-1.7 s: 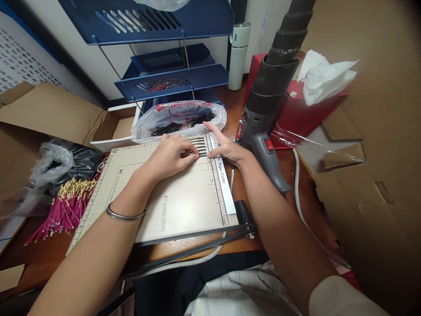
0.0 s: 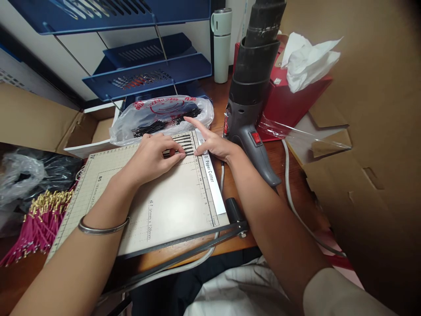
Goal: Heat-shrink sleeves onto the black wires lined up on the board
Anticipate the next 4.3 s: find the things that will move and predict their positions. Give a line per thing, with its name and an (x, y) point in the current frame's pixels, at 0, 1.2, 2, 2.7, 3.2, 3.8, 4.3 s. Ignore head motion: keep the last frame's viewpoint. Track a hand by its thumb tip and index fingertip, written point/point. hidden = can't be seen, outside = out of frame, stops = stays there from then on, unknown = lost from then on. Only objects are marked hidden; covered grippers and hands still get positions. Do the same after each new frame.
dark gray heat gun: (249, 92) (248, 97) (249, 105) (248, 105) (256, 96) (223, 93) outside
left hand: (185, 155)/(183, 157) (158, 129)/(162, 139) (144, 128)/(148, 136) (147, 132)/(151, 139) stops
right hand: (196, 153)/(180, 118) (230, 146)/(238, 118) (224, 156)/(246, 130) (227, 152)/(246, 132) (256, 96)/(226, 95) (227, 64)/(194, 93) (161, 8)/(183, 16)

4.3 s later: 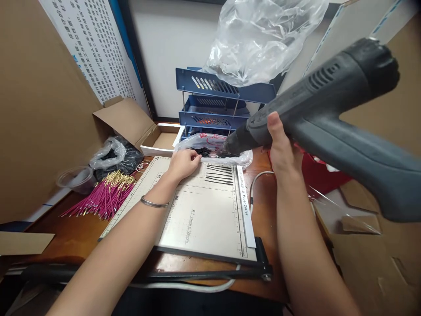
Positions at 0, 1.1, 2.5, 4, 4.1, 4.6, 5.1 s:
dark gray heat gun: (309, 104) (313, 97) (301, 102) (294, 100) (295, 99) (294, 101) (301, 98)
left hand: (201, 155)/(199, 161) (188, 151)/(177, 156) (186, 149)/(172, 156) (170, 141)/(159, 148) (165, 139)/(156, 148) (160, 137)/(149, 149) (160, 138)/(151, 149)
right hand: (269, 113)/(269, 110) (282, 99)/(292, 95) (272, 105)/(284, 95) (268, 108)/(270, 101) (270, 106)/(273, 99) (268, 108)/(271, 102) (274, 103)/(277, 97)

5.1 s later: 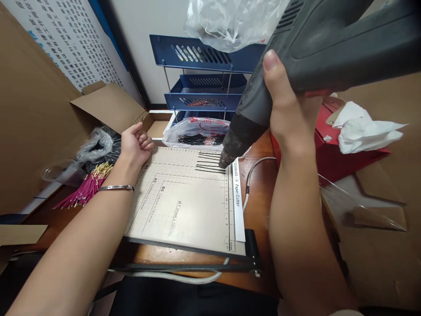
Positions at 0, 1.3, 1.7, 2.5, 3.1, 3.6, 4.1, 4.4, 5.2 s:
dark gray heat gun: (304, 48) (320, 60) (311, 56) (306, 56) (308, 50) (306, 51) (307, 56) stops
left hand: (144, 125)/(134, 138) (145, 126)/(135, 137) (146, 125)/(135, 138) (148, 125)/(137, 137) (215, 184)/(213, 160) (214, 189)/(210, 167) (214, 183)/(207, 162) (214, 179)/(208, 160) (215, 185)/(211, 164)
right hand: (264, 62)/(271, 56) (280, 65)/(297, 57) (278, 70)/(285, 59) (273, 68)/(279, 58) (273, 65)/(278, 56) (271, 65)/(278, 57) (270, 70)/(277, 62) (273, 66)/(279, 61) (270, 67)/(277, 67)

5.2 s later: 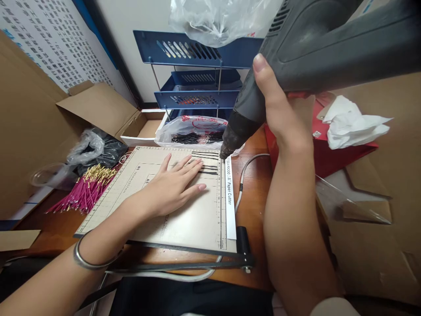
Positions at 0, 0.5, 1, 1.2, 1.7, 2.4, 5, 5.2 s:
dark gray heat gun: (295, 51) (296, 50) (302, 49) (310, 47) (305, 42) (294, 43) (270, 94) (282, 121)
left hand: (207, 184)/(204, 162) (207, 174)/(205, 155) (208, 166)/(208, 153) (201, 162)/(201, 153) (200, 168)/(198, 151) (191, 158)/(191, 144) (216, 158)/(191, 168) (194, 149)/(173, 158)
right hand: (254, 63)/(264, 63) (256, 65)/(265, 61) (260, 65)/(275, 54) (270, 58)/(285, 50) (264, 55)/(273, 43) (258, 54)/(272, 41) (300, 119)/(266, 107) (297, 143)/(274, 116)

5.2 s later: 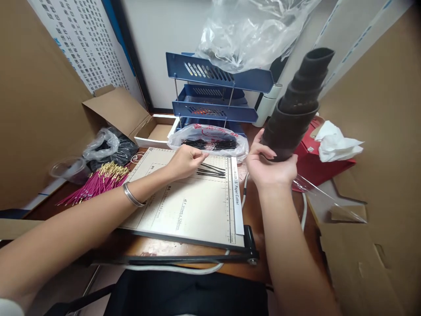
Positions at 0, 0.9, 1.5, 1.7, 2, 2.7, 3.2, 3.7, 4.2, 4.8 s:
dark gray heat gun: (284, 136) (283, 149) stops
left hand: (208, 154)/(190, 160) (205, 154)/(190, 158) (214, 176)/(212, 167) (214, 175)/(211, 172) (210, 178)/(209, 179) (211, 174)/(210, 177) (211, 173)/(211, 175) stops
right hand: (295, 155)/(278, 132) (290, 166)/(270, 148) (282, 144)/(249, 147) (227, 155)/(228, 155) (230, 167)/(227, 161) (228, 179)/(222, 171) (227, 178)/(224, 174) (228, 179)/(231, 161) (226, 176)/(238, 155) (226, 176)/(238, 155)

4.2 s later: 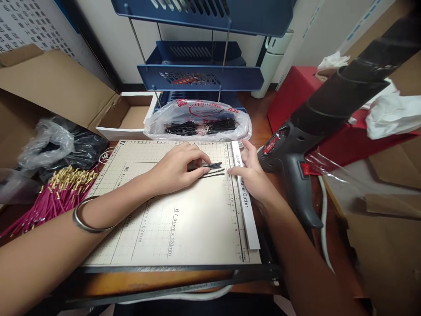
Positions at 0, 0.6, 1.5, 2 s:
right hand: (227, 169)/(240, 137) (227, 169)/(239, 137) (219, 167)/(236, 141) (226, 163)/(240, 139)

